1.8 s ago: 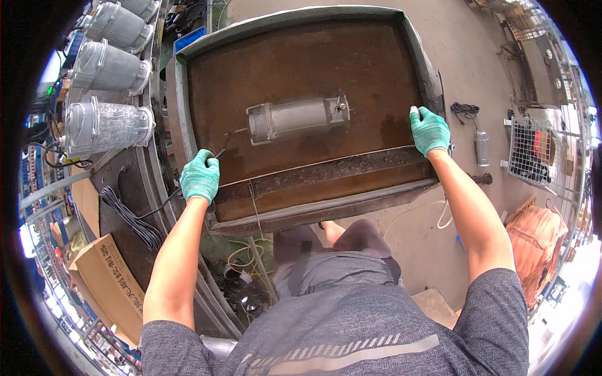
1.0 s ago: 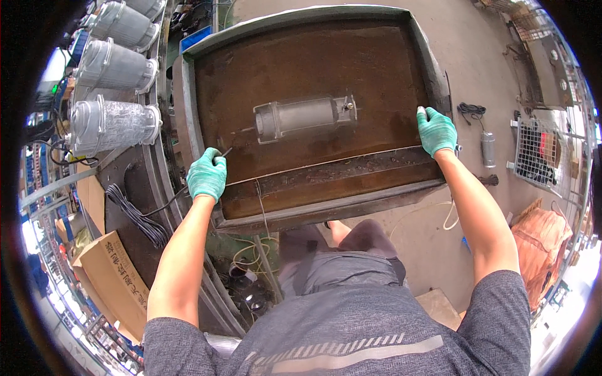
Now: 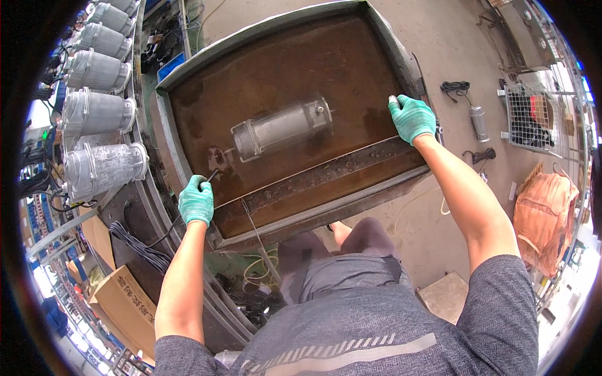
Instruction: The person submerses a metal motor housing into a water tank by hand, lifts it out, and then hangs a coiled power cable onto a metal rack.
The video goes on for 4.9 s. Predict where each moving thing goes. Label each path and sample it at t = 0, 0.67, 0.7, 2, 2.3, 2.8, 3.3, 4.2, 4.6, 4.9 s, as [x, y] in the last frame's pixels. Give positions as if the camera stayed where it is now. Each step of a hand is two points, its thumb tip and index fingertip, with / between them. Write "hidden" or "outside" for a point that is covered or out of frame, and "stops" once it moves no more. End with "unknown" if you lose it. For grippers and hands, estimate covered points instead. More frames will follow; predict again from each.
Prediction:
silver metal motor housing: [281, 128] [281, 128] [281, 128] [281, 128] [281, 128] [281, 128] [281, 128] [281, 127] [283, 125] [264, 133]

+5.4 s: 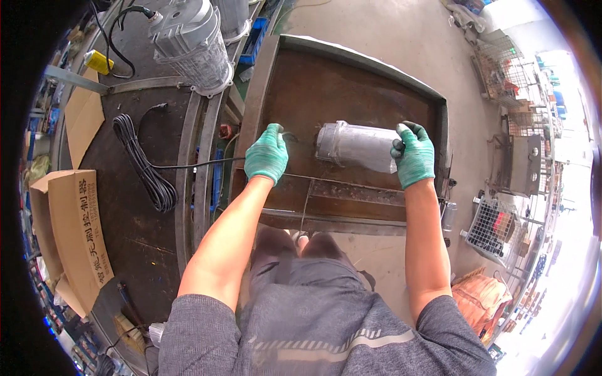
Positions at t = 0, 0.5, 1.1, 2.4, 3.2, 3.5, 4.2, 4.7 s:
silver metal motor housing: [358, 147] [397, 164] [343, 213] [310, 194] [317, 195] [320, 199] [319, 198] [330, 206]
left hand: [281, 135]/[279, 131] [234, 127]/[238, 123] [161, 204]/[161, 193] [251, 185]/[250, 186] [255, 178]/[254, 180] [262, 202]/[264, 188] [259, 196]/[258, 187] [255, 195]/[257, 193]
right hand: [399, 126]/[403, 124] [479, 157]/[473, 147] [409, 210]/[409, 205] [384, 206]/[379, 201] [384, 205]/[378, 202] [386, 207]/[380, 203] [386, 207]/[379, 202] [396, 212]/[388, 209]

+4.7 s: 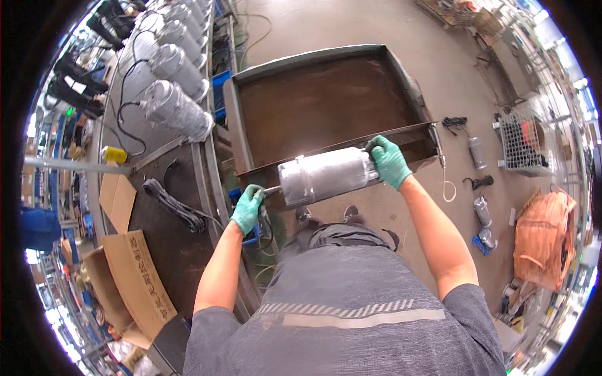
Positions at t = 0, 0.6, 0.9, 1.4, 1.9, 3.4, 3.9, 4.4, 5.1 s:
left hand: [262, 191]/[264, 190] [262, 183]/[261, 199] [239, 177]/[247, 192] [297, 189]/[280, 167] [296, 189]/[280, 167] [295, 190]/[278, 167] [295, 190]/[278, 168] [294, 190]/[276, 167] [288, 189]/[270, 169]
right hand: [374, 149]/[367, 150] [379, 152]/[371, 152] [379, 151]/[372, 151] [375, 161]/[381, 149] [383, 152]/[386, 153] [392, 158]/[389, 153] [386, 154]/[383, 147] [385, 155]/[377, 150] [441, 146]/[440, 147]

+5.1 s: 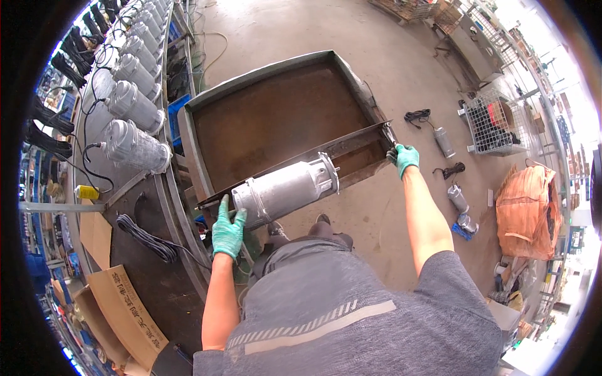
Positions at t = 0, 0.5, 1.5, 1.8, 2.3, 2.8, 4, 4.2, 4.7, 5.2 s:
silver metal motor housing: [284, 191] [296, 188] [275, 195] [231, 289] [216, 331] [213, 334] [218, 341] [218, 341] [218, 341] hidden
coiled black power cable: [147, 239] [148, 240] outside hidden outside outside outside outside hidden hidden
left hand: [244, 212]/[225, 195] [167, 240]/[153, 255] outside unknown
right hand: [397, 143]/[397, 144] [366, 146]/[368, 147] [315, 164]/[310, 169] [259, 265]/[261, 270] [233, 326]/[236, 327] [231, 320]/[242, 317] [296, 206]/[301, 214] [330, 215]/[336, 220] [386, 267]/[389, 272] [405, 252]/[405, 257]

